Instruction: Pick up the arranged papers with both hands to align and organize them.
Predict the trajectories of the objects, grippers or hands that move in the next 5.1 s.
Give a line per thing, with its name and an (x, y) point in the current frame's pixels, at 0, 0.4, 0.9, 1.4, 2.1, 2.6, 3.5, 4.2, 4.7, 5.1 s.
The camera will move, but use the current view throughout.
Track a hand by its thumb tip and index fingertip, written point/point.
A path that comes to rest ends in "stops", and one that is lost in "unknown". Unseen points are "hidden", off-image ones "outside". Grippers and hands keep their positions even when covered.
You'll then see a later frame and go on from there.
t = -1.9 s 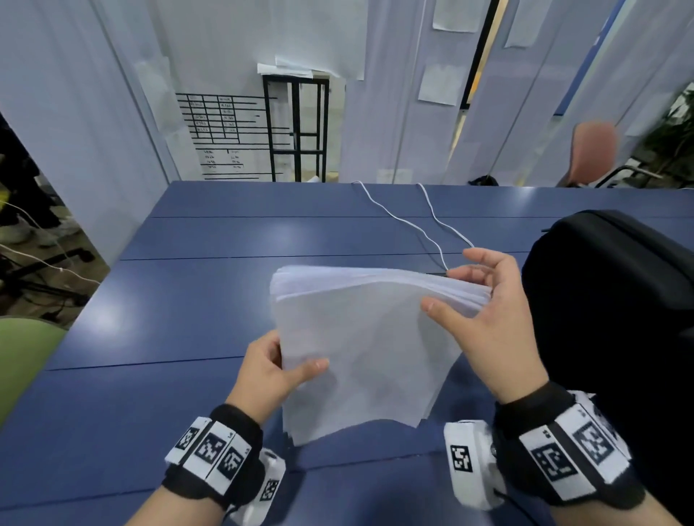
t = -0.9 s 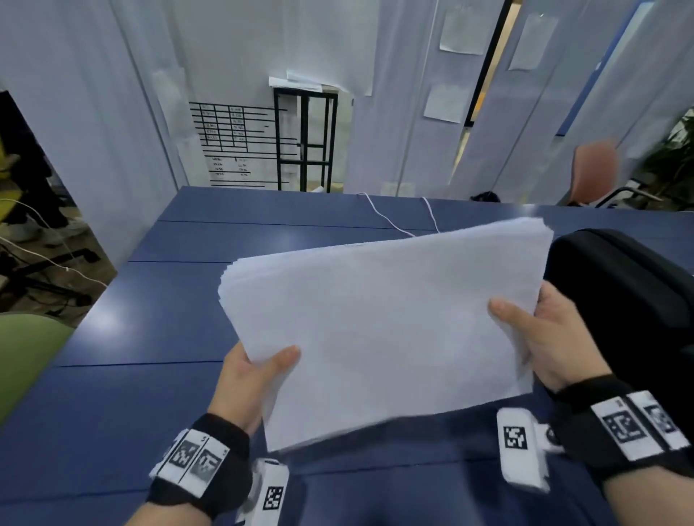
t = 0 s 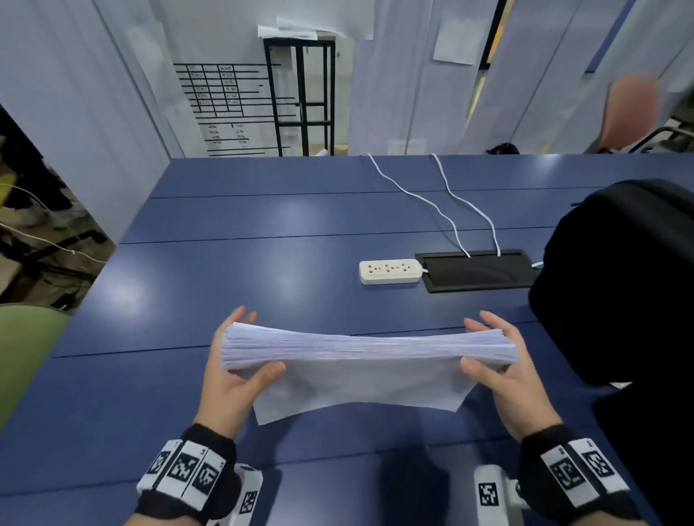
stack of white paper: (367, 369) (364, 322) (358, 327) (357, 330) (353, 331) (358, 327) (361, 337) (356, 330) stops
left hand: (286, 370)/(251, 311) (283, 337)/(273, 325) (259, 284)/(253, 308) (255, 281)/(245, 310) (277, 330)/(259, 307) (294, 351)/(257, 310) (288, 335)/(270, 303) (267, 309)/(252, 301) (249, 292)/(248, 301) (244, 296)/(239, 292)
right hand: (462, 368)/(477, 315) (450, 336)/(462, 336) (437, 362)/(454, 323) (437, 359)/(454, 324) (429, 350)/(431, 330) (436, 346)/(451, 313) (442, 342)/(437, 318) (438, 351)/(462, 311) (438, 355)/(455, 322) (434, 358)/(443, 326)

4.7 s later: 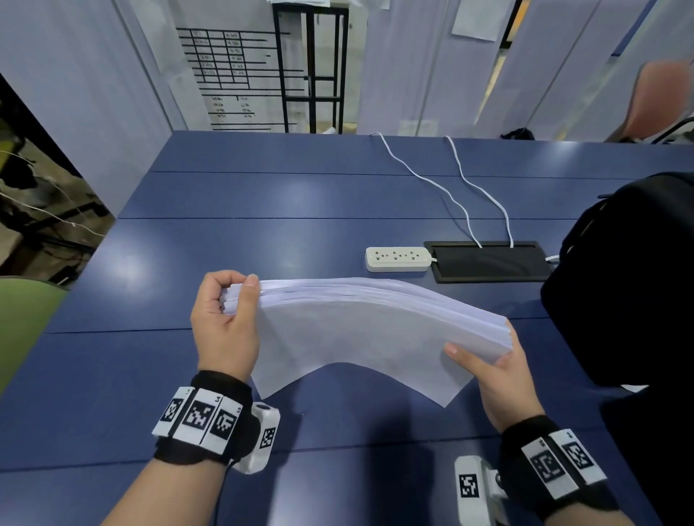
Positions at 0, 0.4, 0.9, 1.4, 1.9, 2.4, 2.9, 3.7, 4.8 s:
stack of white paper: (363, 325) (363, 325) (364, 322) (361, 324) (362, 327) (370, 339) (373, 332) (370, 348) (354, 338)
left hand: (251, 277)/(249, 287) (245, 283)/(240, 277) (257, 287)/(254, 287) (246, 293)/(240, 299) (270, 323)/(253, 285) (281, 350)/(281, 327) (297, 356)/(293, 324) (278, 366)/(278, 319) (283, 364)/(285, 323)
right hand: (448, 352)/(468, 317) (443, 354)/(453, 321) (442, 348)/(453, 317) (439, 349)/(450, 321) (448, 347)/(451, 321) (468, 339)/(465, 316) (463, 344)/(456, 320) (473, 354)/(470, 314) (354, 337)/(353, 296)

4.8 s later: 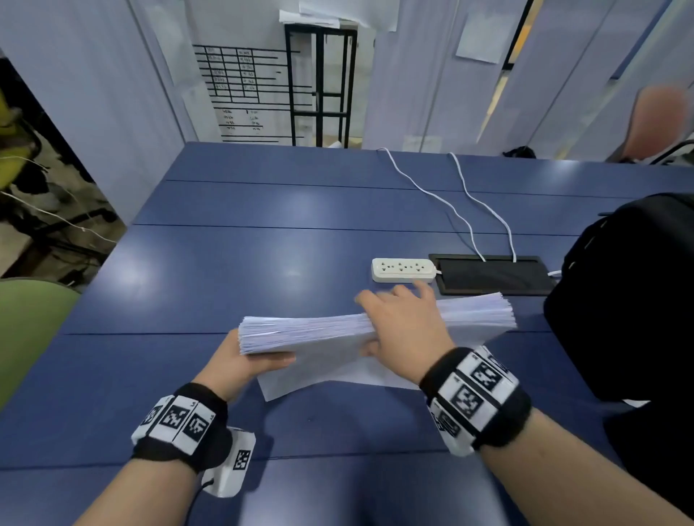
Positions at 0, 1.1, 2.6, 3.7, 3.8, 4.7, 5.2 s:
stack of white paper: (363, 345) (381, 344) (380, 331) (396, 326) (405, 312) (388, 326) (377, 320)
left hand: (296, 368)/(296, 328) (344, 339)/(311, 266) (339, 351)/(332, 299) (360, 318)/(351, 291) (353, 309)/(352, 282) (349, 353)/(343, 303) (329, 315)/(308, 282)
right hand: (363, 344)/(362, 304) (444, 352)/(460, 278) (455, 328)/(458, 288) (482, 297)/(477, 268) (490, 297)/(490, 268) (446, 354)/(449, 312) (443, 328)/(443, 305)

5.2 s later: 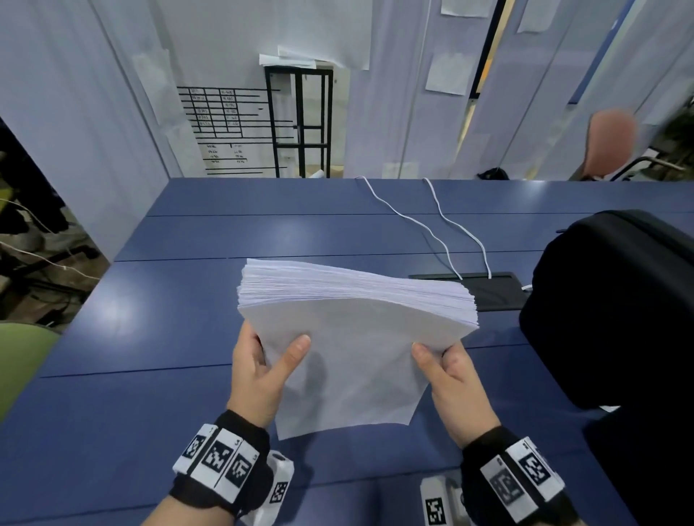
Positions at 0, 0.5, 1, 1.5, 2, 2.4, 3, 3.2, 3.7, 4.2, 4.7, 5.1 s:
stack of white paper: (354, 343) (357, 348) (359, 344) (363, 355) (365, 354) (356, 342) (353, 383) (349, 385) (358, 391) (365, 379) (361, 381) (354, 369)
left hand: (306, 341)/(286, 310) (299, 356)/(288, 316) (303, 331)/(289, 282) (287, 253)/(281, 269) (283, 244)/(296, 239) (266, 243)/(279, 278) (294, 336)/(288, 313) (295, 347)/(269, 313) (301, 371)/(281, 303) (310, 379)/(281, 299) (306, 387)/(295, 321) (289, 335)/(271, 292)
right hand: (417, 347)/(416, 325) (398, 372)/(401, 333) (399, 373)/(400, 330) (396, 369)/(395, 331) (392, 363)/(396, 327) (386, 338)/(388, 333) (391, 382)/(398, 370) (393, 389)/(401, 375) (396, 403)/(401, 371) (403, 399)/(404, 359) (403, 392)/(399, 347) (398, 361)/(406, 344)

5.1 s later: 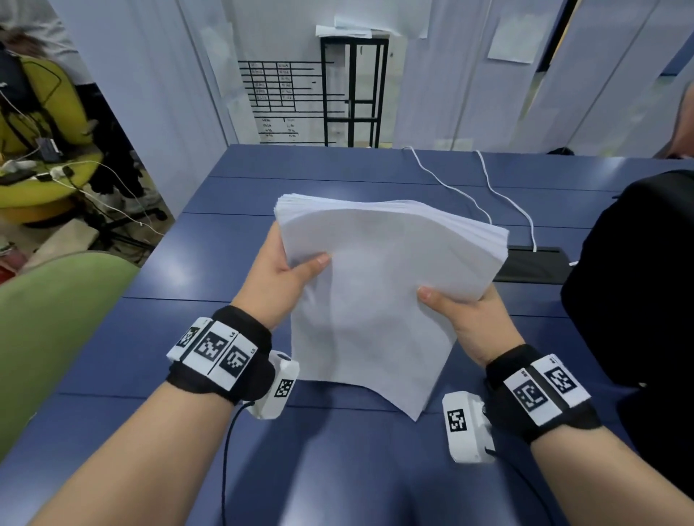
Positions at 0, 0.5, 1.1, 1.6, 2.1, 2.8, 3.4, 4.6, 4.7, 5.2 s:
stack of white paper: (380, 295) (389, 285) (376, 287) (379, 304) (379, 294) (361, 286) (380, 277) (384, 293) stops
left hand: (325, 258)/(312, 224) (340, 257)/(336, 235) (335, 297)/(333, 283) (341, 312)/(337, 277) (347, 308)/(339, 272) (319, 260)/(286, 225) (327, 233)/(310, 216) (315, 282)/(293, 218) (326, 295)/(310, 232) (341, 284)/(313, 224)
right hand: (421, 293)/(430, 276) (425, 286)/(435, 264) (407, 318)/(410, 300) (418, 307)/(441, 279) (427, 295)/(443, 264) (404, 284)/(403, 264) (433, 274)/(436, 263) (425, 302)/(425, 269) (425, 302)/(426, 270) (426, 308)/(425, 269)

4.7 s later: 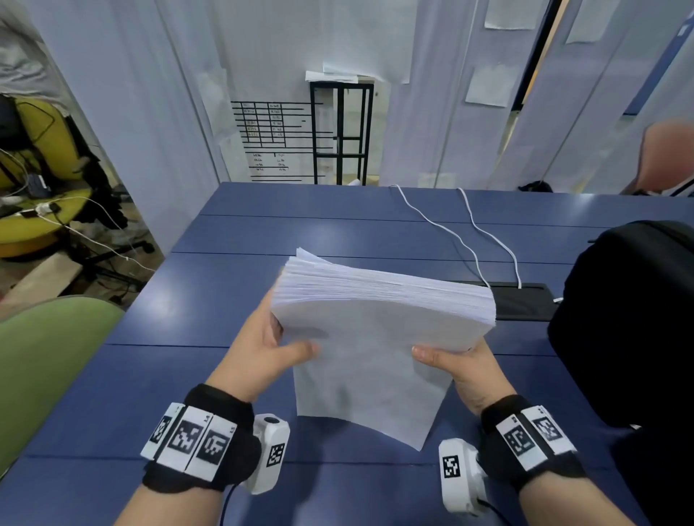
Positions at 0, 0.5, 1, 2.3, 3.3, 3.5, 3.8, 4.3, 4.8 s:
stack of white paper: (377, 347) (379, 346) (377, 345) (371, 350) (370, 343) (370, 344) (362, 348) stops
left hand: (318, 351)/(302, 285) (333, 342)/(305, 278) (327, 327)/(285, 245) (332, 328)/(313, 279) (337, 351)/(336, 319) (340, 346)/(337, 318) (326, 340)/(321, 319) (336, 359)/(332, 328) (332, 362)/(326, 316)
right hand: (416, 361)/(416, 323) (418, 367)/(415, 321) (421, 363)/(415, 323) (423, 311)/(435, 271) (440, 355)/(434, 306) (426, 345)/(435, 303) (404, 345)/(418, 316) (416, 339)/(432, 312) (439, 368)/(439, 304)

